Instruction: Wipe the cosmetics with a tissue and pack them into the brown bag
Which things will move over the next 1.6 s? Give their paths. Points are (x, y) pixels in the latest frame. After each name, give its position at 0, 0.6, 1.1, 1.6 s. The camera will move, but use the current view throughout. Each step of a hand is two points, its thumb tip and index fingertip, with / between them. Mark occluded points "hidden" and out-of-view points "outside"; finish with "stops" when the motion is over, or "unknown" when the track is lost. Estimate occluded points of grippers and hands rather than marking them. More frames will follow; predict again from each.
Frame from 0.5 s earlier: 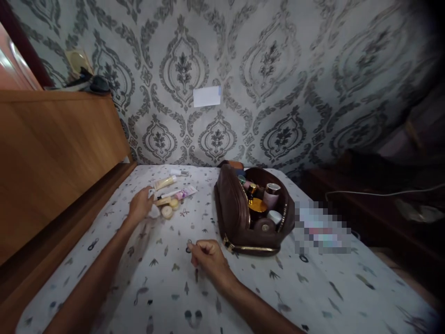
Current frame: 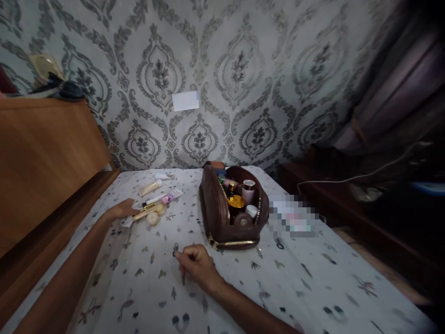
white tissue: (128, 221) (160, 240) (179, 239) (175, 264)
small shiny gold cosmetic bottle: hidden (173, 251) (179, 259) (177, 242)
left hand: (143, 211)/(135, 210) (162, 243)/(165, 233) (187, 237)/(189, 234) (182, 234)/(184, 225)
right hand: (173, 251)/(184, 273) (177, 257)/(175, 245) (175, 262)/(181, 264) (176, 256)/(176, 245)

